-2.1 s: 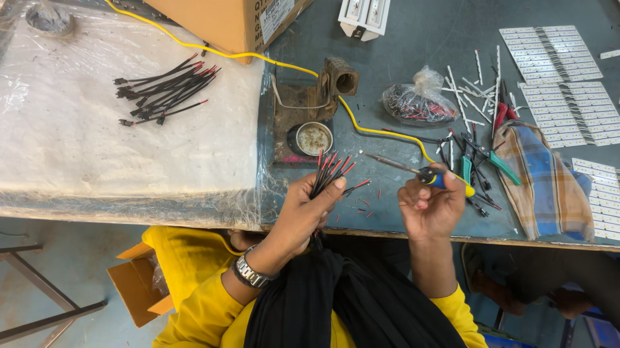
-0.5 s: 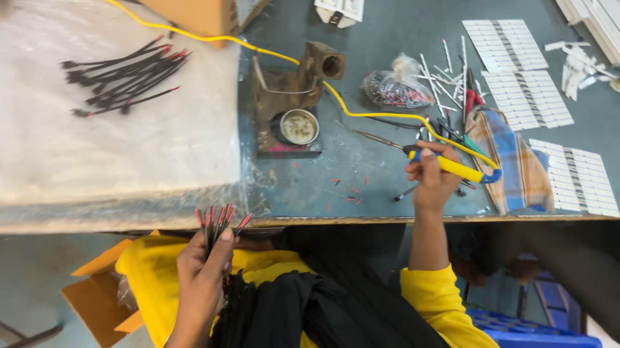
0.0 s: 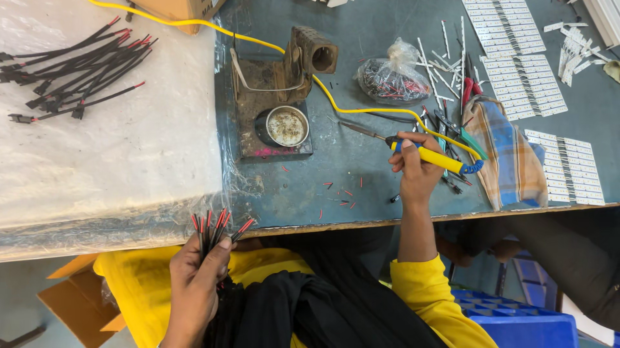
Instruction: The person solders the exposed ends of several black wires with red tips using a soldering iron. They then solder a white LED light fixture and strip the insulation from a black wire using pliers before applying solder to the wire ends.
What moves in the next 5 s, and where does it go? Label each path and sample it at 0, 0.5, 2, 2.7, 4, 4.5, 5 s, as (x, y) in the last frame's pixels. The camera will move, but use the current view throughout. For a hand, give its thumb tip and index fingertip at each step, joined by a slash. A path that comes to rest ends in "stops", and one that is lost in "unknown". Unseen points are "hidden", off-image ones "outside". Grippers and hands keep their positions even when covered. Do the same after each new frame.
yellow and blue soldering iron: (405, 147) (403, 148) (417, 179) (390, 191) (388, 180) stops
bundle of black wires with red tips: (212, 239) (212, 235) (272, 192) (261, 195) (267, 190) stops
left hand: (225, 244)/(229, 247) (222, 242)/(229, 240) (285, 193)/(286, 193) (275, 193)/(270, 193) (283, 188)/(279, 184) (284, 186)/(280, 187) (285, 185)/(279, 191)
right hand: (408, 141)/(403, 137) (406, 143)/(402, 137) (442, 182)/(424, 175) (412, 194)/(398, 186) (410, 183)/(397, 176) stops

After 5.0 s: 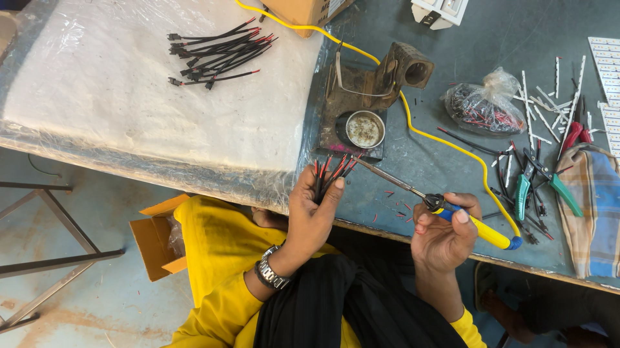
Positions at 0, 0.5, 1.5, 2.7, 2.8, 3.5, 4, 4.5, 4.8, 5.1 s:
yellow and blue soldering iron: (439, 205) (441, 203) (442, 203) (443, 205) (448, 204) (441, 207) (439, 210) (436, 211) (432, 211) (428, 212)
left hand: (341, 181)/(334, 185) (342, 182)/(339, 182) (341, 182)/(336, 182) (332, 180)/(333, 181) (333, 179)/(332, 183) (333, 177)/(334, 170) (336, 176)/(331, 178) stops
right hand: (462, 214)/(449, 203) (465, 213)/(452, 201) (465, 212)/(453, 200) (468, 215)/(456, 203) (472, 215)/(460, 202) (465, 217)/(454, 204) (463, 221)/(452, 207) (458, 224)/(450, 209) (452, 225)/(446, 207) (446, 226)/(442, 208)

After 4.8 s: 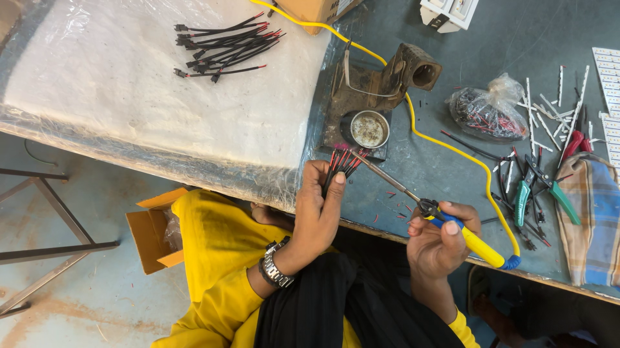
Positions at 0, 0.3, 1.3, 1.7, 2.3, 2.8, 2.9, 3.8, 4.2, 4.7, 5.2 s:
yellow and blue soldering iron: (432, 211) (428, 212) (428, 211) (454, 204) (446, 195) (437, 194) stops
bundle of black wires with red tips: (336, 170) (334, 170) (333, 169) (336, 172) (343, 186) (350, 187) stops
left hand: (341, 175)/(335, 176) (340, 174)/(333, 175) (337, 174)/(331, 177) (336, 178)/(335, 177) (341, 185)/(349, 181) (345, 182)/(350, 189) (346, 181)/(350, 190) (348, 182)/(350, 190) (348, 180)/(349, 189) (347, 180)/(350, 189) (350, 182)/(354, 187)
right hand: (452, 225)/(446, 207) (446, 226)/(442, 208) (446, 226)/(445, 208) (480, 218)/(471, 204) (473, 200)/(455, 189) (461, 197)/(445, 184) stops

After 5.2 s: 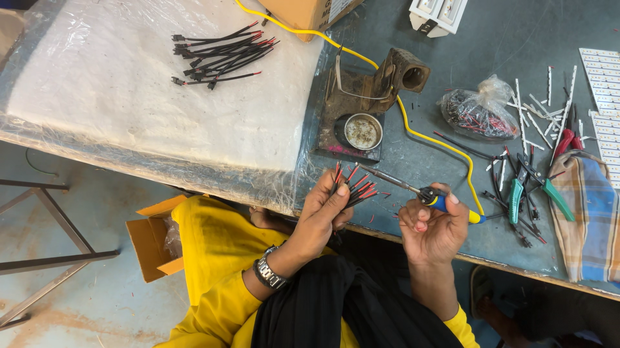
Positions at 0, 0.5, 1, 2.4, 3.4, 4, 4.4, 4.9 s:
yellow and blue soldering iron: (430, 197) (429, 197) (435, 195) (443, 228) (441, 215) (440, 218) (443, 217) (436, 261)
bundle of black wires with red tips: (348, 190) (348, 189) (349, 190) (313, 262) hidden hidden hidden hidden
left hand: (345, 186)/(350, 191) (344, 185)/(351, 191) (345, 186)/(353, 189) (308, 261)/(306, 261) unknown
right hand: (454, 199)/(438, 188) (453, 198)/(437, 187) (459, 197)/(443, 185) (468, 232)/(447, 228) (463, 222)/(452, 214) (462, 224)/(451, 215) (464, 224)/(452, 213) (458, 262)/(441, 258)

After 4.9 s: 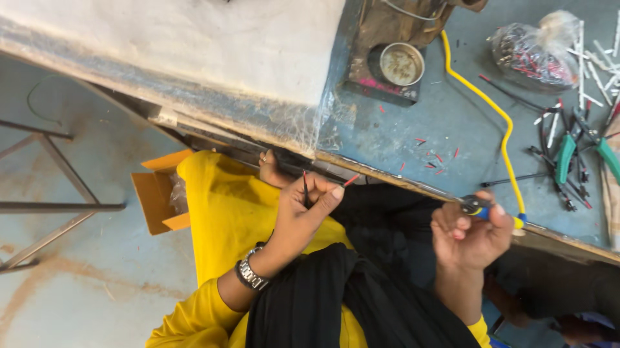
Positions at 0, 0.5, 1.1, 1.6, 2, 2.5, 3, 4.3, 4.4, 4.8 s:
yellow and blue soldering iron: (473, 206) (459, 204) (457, 204) (455, 204) (457, 205) (455, 204) (453, 203) (464, 200) (458, 200) (451, 197)
pair of black wires with red tips: (316, 200) (338, 195) (340, 198) (340, 198) (339, 198) (338, 197) (339, 196) (340, 170) stops
left hand: (340, 188)/(337, 192) (362, 190)/(361, 194) (364, 193)/(365, 197) (365, 193)/(366, 196) (363, 193)/(365, 198) (363, 190)/(363, 194) (364, 190)/(364, 194) (346, 171)/(358, 180) (351, 175)/(362, 178) (357, 178)/(366, 178)
right hand: (500, 209)/(481, 201) (483, 205)/(468, 194) (481, 206)/(466, 196) (479, 206)/(465, 196) (480, 208)/(465, 197) (478, 206)/(464, 196) (477, 206)/(462, 195) (488, 204)/(472, 196) (482, 203)/(467, 195) (474, 199)/(458, 191)

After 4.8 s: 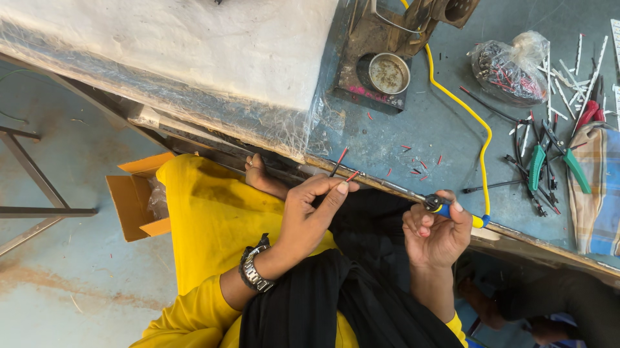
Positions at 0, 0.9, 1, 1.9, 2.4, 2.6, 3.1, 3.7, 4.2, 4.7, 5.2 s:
left hand: (345, 187)/(354, 187) (346, 189)/(354, 188) (345, 189)/(354, 187) (350, 186)/(359, 181) (352, 186)/(358, 169) (352, 187)/(356, 169) (351, 186)/(355, 168) stops

